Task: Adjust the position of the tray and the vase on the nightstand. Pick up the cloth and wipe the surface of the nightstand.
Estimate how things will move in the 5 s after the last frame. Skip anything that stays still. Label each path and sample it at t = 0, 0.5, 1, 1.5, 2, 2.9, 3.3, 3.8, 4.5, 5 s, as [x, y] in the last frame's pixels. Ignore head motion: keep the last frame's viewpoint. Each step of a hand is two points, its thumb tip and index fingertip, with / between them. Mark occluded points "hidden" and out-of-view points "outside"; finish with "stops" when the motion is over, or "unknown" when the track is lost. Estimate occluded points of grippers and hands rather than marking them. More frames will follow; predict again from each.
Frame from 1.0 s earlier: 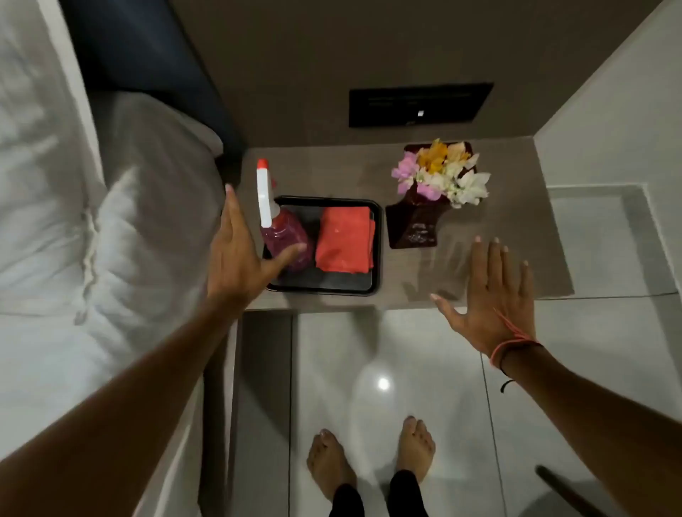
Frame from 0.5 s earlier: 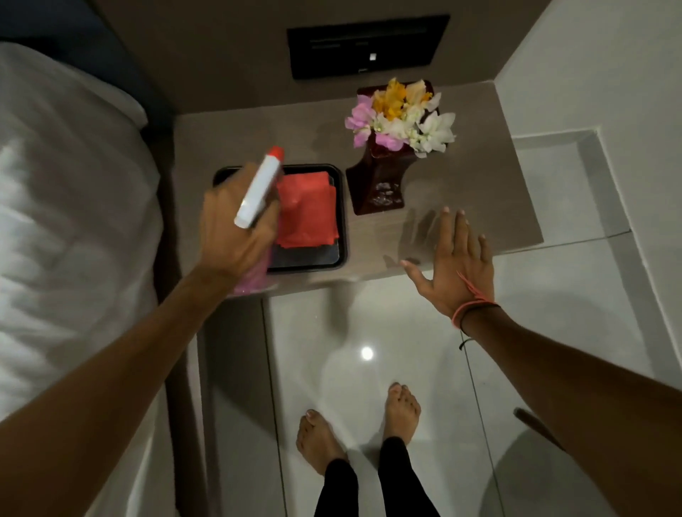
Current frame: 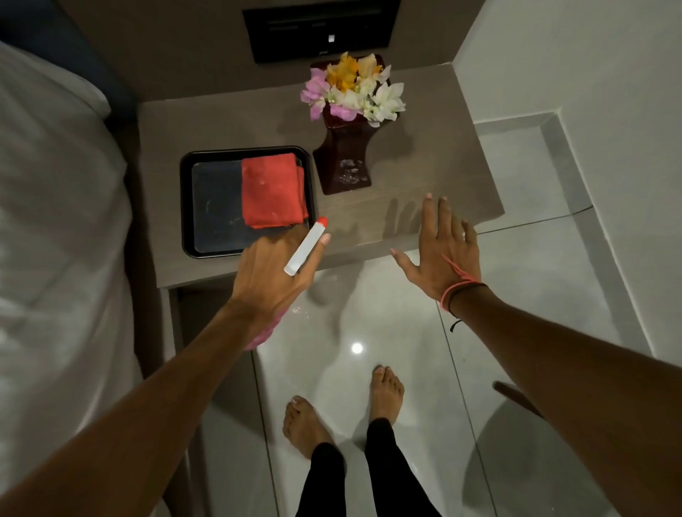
pink spray bottle: [277, 298] [217, 278] [169, 173] [185, 177] stops
folded red cloth: [274, 191] [274, 191] [274, 191] [271, 190] [287, 190] [405, 218] [399, 188] [356, 152] [354, 157] [375, 157]
dark red vase with flowers: [346, 139] [346, 139] [346, 139] [346, 139] [346, 139] [346, 139] [352, 138] [347, 106] [348, 112] [344, 118]
left hand: [319, 231]/[306, 240] [239, 197]/[231, 210] [152, 92]/[158, 113] [179, 111]/[172, 120] [219, 272]/[201, 259] [386, 142]/[360, 91] [394, 87]/[385, 45] [385, 53]/[365, 17] [387, 59]/[372, 23] [388, 61]/[372, 23]
right hand: [394, 251]/[434, 201] [353, 259]/[388, 208] [285, 230]/[286, 194] [270, 193]/[294, 169] [280, 202]/[294, 187] [405, 212]/[402, 203] [393, 185]/[406, 177] [345, 166]/[350, 131] [337, 180]/[344, 139] [366, 188]/[380, 138]

